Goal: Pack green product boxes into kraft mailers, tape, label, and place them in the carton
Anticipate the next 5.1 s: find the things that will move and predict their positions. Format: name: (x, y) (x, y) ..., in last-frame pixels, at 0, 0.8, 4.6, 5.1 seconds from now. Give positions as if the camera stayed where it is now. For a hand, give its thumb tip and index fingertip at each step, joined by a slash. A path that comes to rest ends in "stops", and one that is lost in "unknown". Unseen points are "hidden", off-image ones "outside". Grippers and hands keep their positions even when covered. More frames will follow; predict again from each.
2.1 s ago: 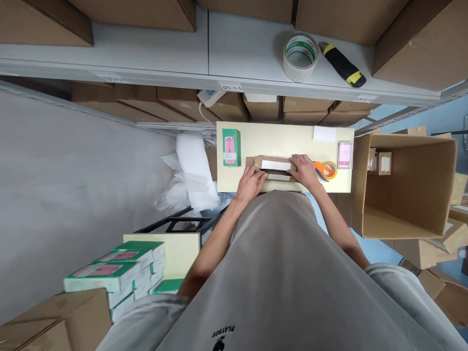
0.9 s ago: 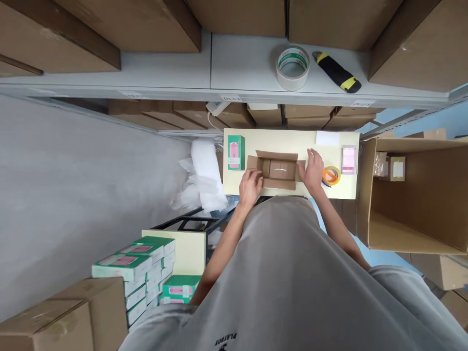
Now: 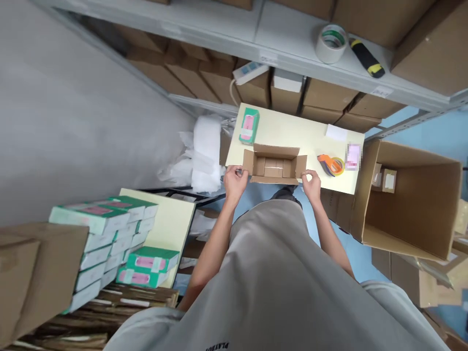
small kraft mailer box: (275, 165) (115, 278) (77, 289) (77, 289)
left hand: (243, 171)/(244, 170) (147, 283)/(148, 281) outside outside
right hand: (303, 172)/(302, 174) (159, 227)/(171, 222) unknown

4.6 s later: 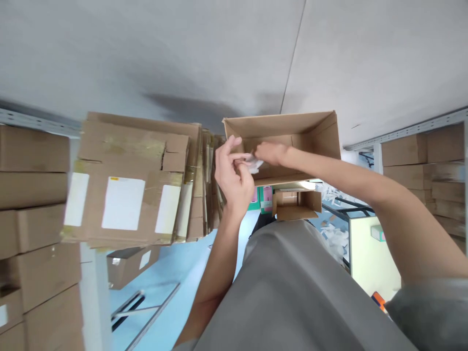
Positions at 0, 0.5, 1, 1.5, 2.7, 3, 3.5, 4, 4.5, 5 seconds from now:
small kraft mailer box: (296, 205) (296, 205) (296, 205) (306, 204) (345, 268) (367, 283) (389, 284) (396, 273) (392, 271) (411, 285)
green product box: (378, 232) (378, 232) (378, 232) (378, 232) (378, 232) (378, 232) (378, 232) (378, 232) (384, 229) (424, 263)
white foam padding pieces: (252, 164) (303, 197) (298, 203) (321, 227) stops
left hand: (242, 159)/(234, 132) (297, 213)/(296, 189) (295, 208)/(294, 198) (279, 206)/(274, 201) (321, 253)/(320, 254) (349, 265)/(348, 265) (372, 264)/(372, 264) (382, 251)/(381, 251) (375, 238)/(376, 226) (405, 265)/(409, 252)

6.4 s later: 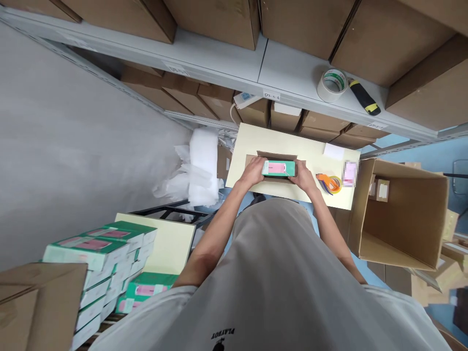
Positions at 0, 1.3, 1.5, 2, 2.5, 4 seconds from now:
large open cardboard box: (40, 307) (40, 307) (40, 307) (40, 307) (40, 307) (236, 250)
left hand: (260, 175)/(268, 163) (245, 165)/(242, 163) (247, 167)/(246, 168) (244, 186)/(244, 185) (175, 245)/(175, 242) (201, 346)/(205, 335)
right hand: (291, 177)/(293, 161) (295, 175)/(296, 180) (295, 175)/(296, 180) (297, 179)/(300, 180) (236, 211)/(238, 199) (235, 308)/(237, 304)

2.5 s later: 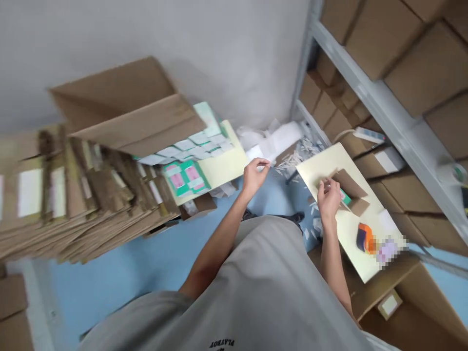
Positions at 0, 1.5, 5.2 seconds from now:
large open cardboard box: (128, 109) (238, 220) hidden
left hand: (266, 165)/(268, 164) (186, 250)/(190, 247) unknown
right hand: (322, 182)/(323, 178) (237, 249)/(235, 249) (18, 195)/(54, 204)

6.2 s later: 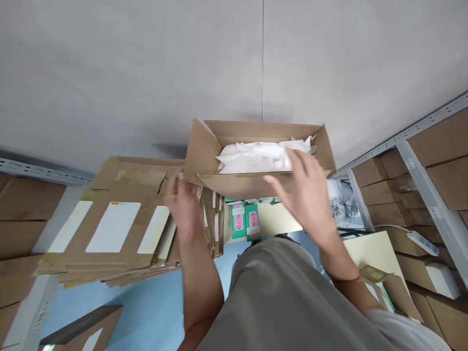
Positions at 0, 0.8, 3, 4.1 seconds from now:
white foam padding wad: hidden hidden (460, 317) (387, 287)
left hand: (187, 169)/(193, 153) (255, 204)/(257, 201) (438, 303)/(440, 278) (381, 287)/(382, 286)
right hand: (265, 174)/(276, 148) (297, 181)/(292, 167) (448, 317)/(437, 313) (390, 305)/(386, 296)

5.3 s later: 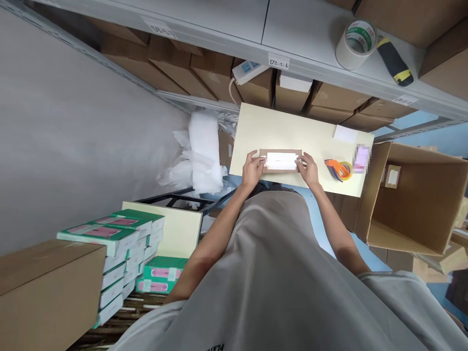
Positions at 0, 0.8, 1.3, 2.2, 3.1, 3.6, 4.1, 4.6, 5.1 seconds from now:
orange tape dispenser with yellow tape: (339, 170) (338, 169) (325, 167) (277, 157) (296, 170) (342, 162) (353, 168) (339, 168) (332, 159)
left hand: (263, 162)/(266, 161) (261, 153)/(265, 152) (274, 158)/(277, 157) (252, 152)/(257, 139) (258, 185)/(270, 177) (305, 179)/(315, 174) (321, 191)/(336, 177) (317, 195)/(324, 183) (301, 182)/(314, 171)
right hand: (297, 161)/(296, 160) (331, 175)/(336, 172) unknown

